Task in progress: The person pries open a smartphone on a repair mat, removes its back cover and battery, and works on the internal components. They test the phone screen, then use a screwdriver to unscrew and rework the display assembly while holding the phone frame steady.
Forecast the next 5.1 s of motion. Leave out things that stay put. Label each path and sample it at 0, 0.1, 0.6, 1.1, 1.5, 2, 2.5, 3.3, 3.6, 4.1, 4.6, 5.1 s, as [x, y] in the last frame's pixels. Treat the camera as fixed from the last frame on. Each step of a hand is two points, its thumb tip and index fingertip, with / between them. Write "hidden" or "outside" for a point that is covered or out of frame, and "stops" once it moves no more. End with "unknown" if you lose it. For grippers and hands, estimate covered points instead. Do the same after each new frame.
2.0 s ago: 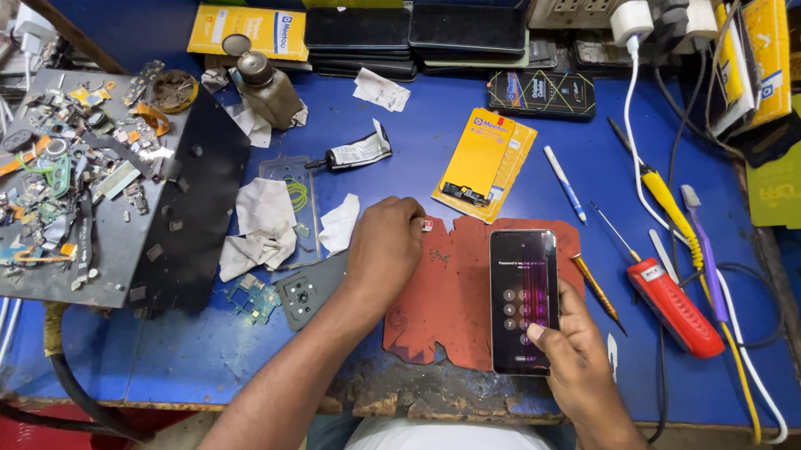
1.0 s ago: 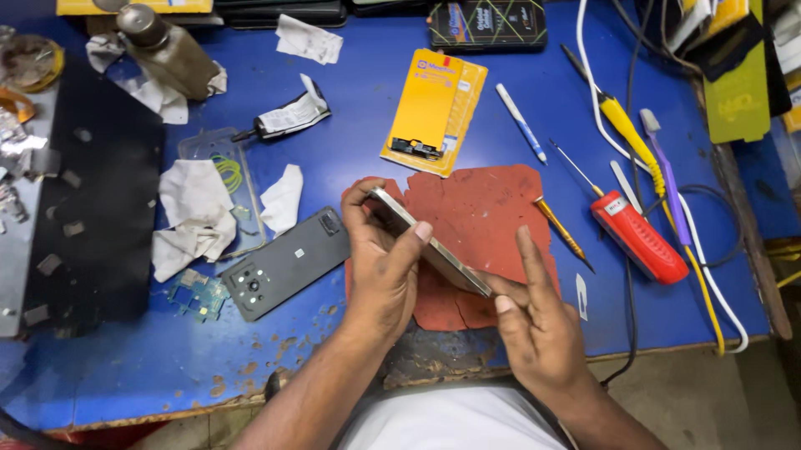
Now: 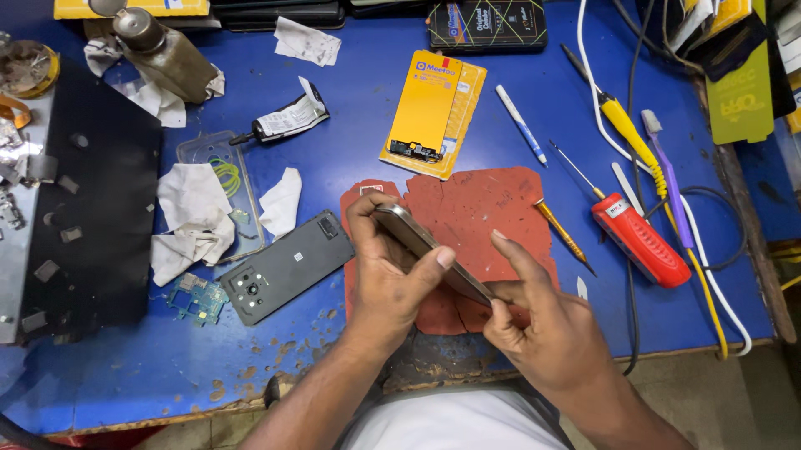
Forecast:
smartphone body: [433, 254] [433, 253] [427, 250] [433, 250] [456, 265] [464, 259] [485, 253] [427, 257] [431, 258] [419, 253] [421, 251] [437, 264]
left hand: [445, 253]/[393, 203] [446, 255]/[397, 204] [443, 254]/[405, 208] [479, 273]/[425, 219] [501, 285]/[448, 228] [473, 285]/[513, 232] [481, 274]/[487, 207] [414, 239]/[382, 221] [428, 249]/[395, 227] [443, 258]/[409, 230] [448, 273]/[418, 229] [480, 269]/[434, 218]
right hand: [492, 303]/[502, 239] [489, 298]/[491, 244] [470, 270]/[469, 243] [461, 254]/[461, 216] [485, 256]/[481, 234] [510, 278]/[515, 256] [530, 244]/[536, 231] [490, 296]/[493, 282] [487, 299]/[484, 276] [472, 279]/[458, 259] [448, 262]/[442, 238] [457, 259]/[448, 217]

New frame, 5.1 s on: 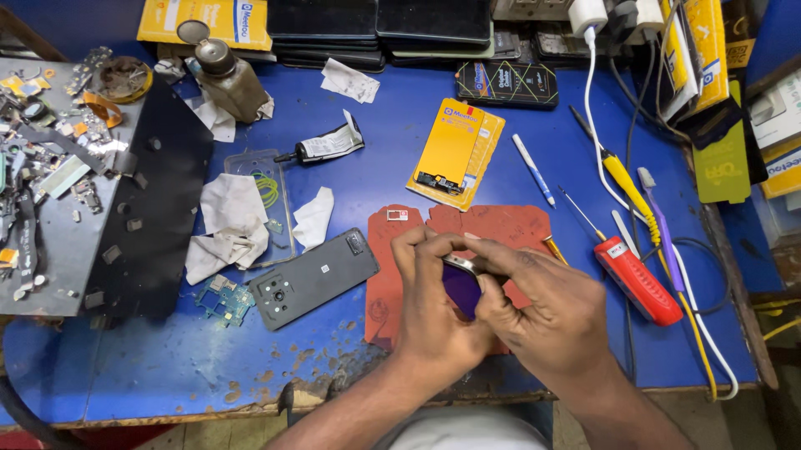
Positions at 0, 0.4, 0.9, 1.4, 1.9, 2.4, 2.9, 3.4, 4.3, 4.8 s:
smartphone body: [461, 283] [482, 288] [505, 305] [437, 285] [435, 287] [461, 293] [419, 292] [408, 290] [411, 300] [422, 306]
gray phone midframe cover: hidden hidden hidden hidden hidden [462, 290] [418, 291] [479, 239] [508, 202] [508, 202]
left hand: [496, 291]/[460, 241] [500, 304]/[482, 245] [507, 315]/[512, 258] [517, 321]/[520, 268] [515, 326]/[512, 278] [384, 268]/[402, 217] [329, 258]/[393, 210] [318, 260]/[377, 209] [410, 298]/[396, 212] [435, 311]/[444, 290]
right hand: [481, 279]/[477, 239] [513, 293]/[511, 245] [524, 308]/[520, 230] [510, 307]/[517, 224] [513, 323]/[513, 229] [504, 356]/[505, 341] [430, 367]/[445, 294] [482, 304]/[503, 240] [470, 325]/[466, 278] [470, 307]/[476, 291]

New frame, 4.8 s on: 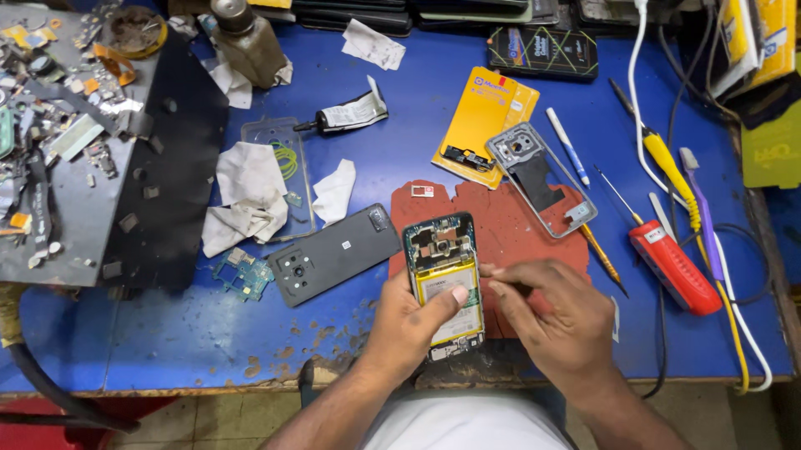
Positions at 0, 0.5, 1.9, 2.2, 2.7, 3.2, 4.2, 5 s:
smartphone body: [446, 286] [455, 291] [434, 277] [439, 279] [434, 278] [515, 291] [470, 265] [477, 277]
thin metal scalpel blade: [616, 320] [616, 320] [616, 320] [616, 320] [616, 320] [615, 328] [613, 344] [529, 235]
left hand: [460, 292]/[469, 271] [468, 305]/[474, 285] [450, 277]/[454, 254] [452, 280]/[458, 255] [441, 267]/[456, 247] [427, 266]/[448, 310] [440, 212]/[502, 209] [467, 214]/[526, 236]
right hand: [497, 289]/[503, 273] [482, 282]/[492, 268] [481, 346]/[481, 328] [480, 347]/[488, 336] [484, 347]/[484, 319] [566, 299]/[586, 275] [584, 395]/[606, 343] [530, 251]/[537, 232]

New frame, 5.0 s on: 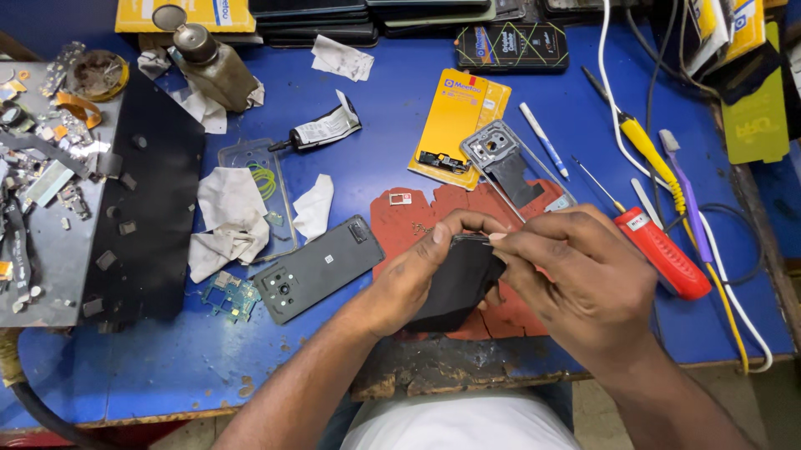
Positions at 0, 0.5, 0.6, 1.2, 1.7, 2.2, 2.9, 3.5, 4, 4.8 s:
smartphone body: [453, 283] [464, 282] [466, 284] [473, 286] [464, 288] [450, 282] [452, 282] [467, 283] [471, 288] [483, 307]
phone display panel with yellow backing: [453, 285] [464, 285] [466, 286] [473, 289] [464, 290] [450, 286] [452, 286] [467, 287] [471, 292] [448, 301]
thin metal scalpel blade: [486, 241] [485, 244] [486, 247] [486, 256] [498, 253] [509, 251] [508, 255] [516, 267] [516, 284] [495, 310]
left hand: [434, 222]/[502, 236] [443, 234]/[502, 235] [446, 235]/[503, 234] [456, 246]/[510, 238] [430, 245]/[496, 232] [411, 244]/[474, 233] [415, 251]/[473, 240] [429, 265]/[486, 245] [455, 287]/[459, 253] [471, 325]/[467, 299]
right hand: [502, 252]/[503, 234] [502, 262]/[505, 240] [502, 264]/[505, 239] [512, 278]/[505, 253] [544, 234]/[540, 216] [534, 265]/[530, 242] [525, 267]/[528, 251] [541, 293]/[532, 263] [534, 306]/[533, 279] [514, 324]/[513, 312]

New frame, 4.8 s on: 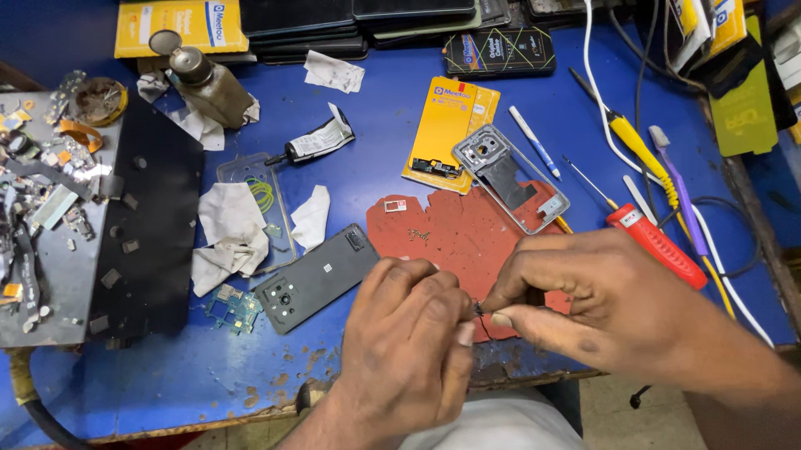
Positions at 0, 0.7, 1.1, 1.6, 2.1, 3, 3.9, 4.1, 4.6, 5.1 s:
smartphone body: [477, 309] [421, 307] [413, 313] [405, 311] [395, 308] [381, 301] [395, 278] [417, 268] [473, 262] [470, 275]
phone display panel with yellow backing: [443, 304] [424, 312] [413, 317] [409, 317] [395, 314] [379, 308] [393, 290] [415, 281] [473, 269] [420, 280]
thin metal scalpel blade: [484, 311] [437, 318] [427, 324] [427, 324] [438, 325] [443, 327] hidden hidden hidden hidden
left hand: [466, 328]/[460, 302] [384, 307]/[396, 304] [394, 314]/[395, 303] [400, 303]/[369, 301] [374, 291]/[342, 296] [341, 274]/[315, 289] [325, 245]/[310, 255] [333, 237]/[326, 249] [433, 281]/[418, 237] [533, 309]/[540, 249]
right hand: [508, 324]/[507, 312] [448, 326]/[461, 314] [443, 335]/[445, 319] [438, 338]/[445, 324] [453, 337]/[453, 326] [453, 331]/[461, 328] [462, 315]/[472, 293] [495, 305]/[498, 266] [558, 282]/[548, 257] [554, 293]/[543, 257]

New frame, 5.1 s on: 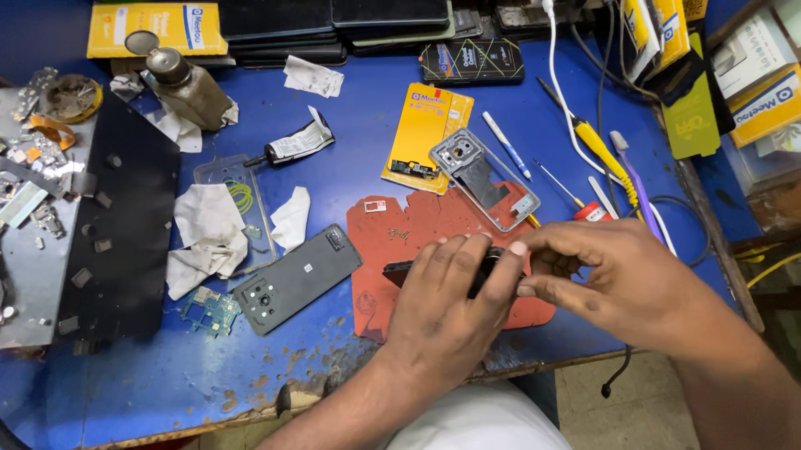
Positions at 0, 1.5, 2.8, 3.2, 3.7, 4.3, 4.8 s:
smartphone body: [448, 269] [449, 261] [450, 263] [447, 281] [423, 272] [414, 270] [408, 259]
phone display panel with yellow backing: [400, 275] [391, 275] [448, 269] [442, 287] [425, 286] [413, 295] [377, 310]
thin metal scalpel blade: hidden [527, 268] [475, 275] [457, 291] [439, 291] [430, 305] hidden
left hand: [508, 300]/[513, 240] [498, 280]/[499, 243] [455, 279]/[428, 248] [433, 270]/[418, 262] [408, 267]/[402, 255] [399, 281]/[400, 249] [377, 327]/[395, 250]
right hand: [527, 285]/[516, 251] [555, 286]/[555, 269] [488, 285]/[494, 272] [472, 297]/[476, 285] [455, 303]/[461, 297] [442, 317]/[440, 307] [459, 312]/[453, 305]

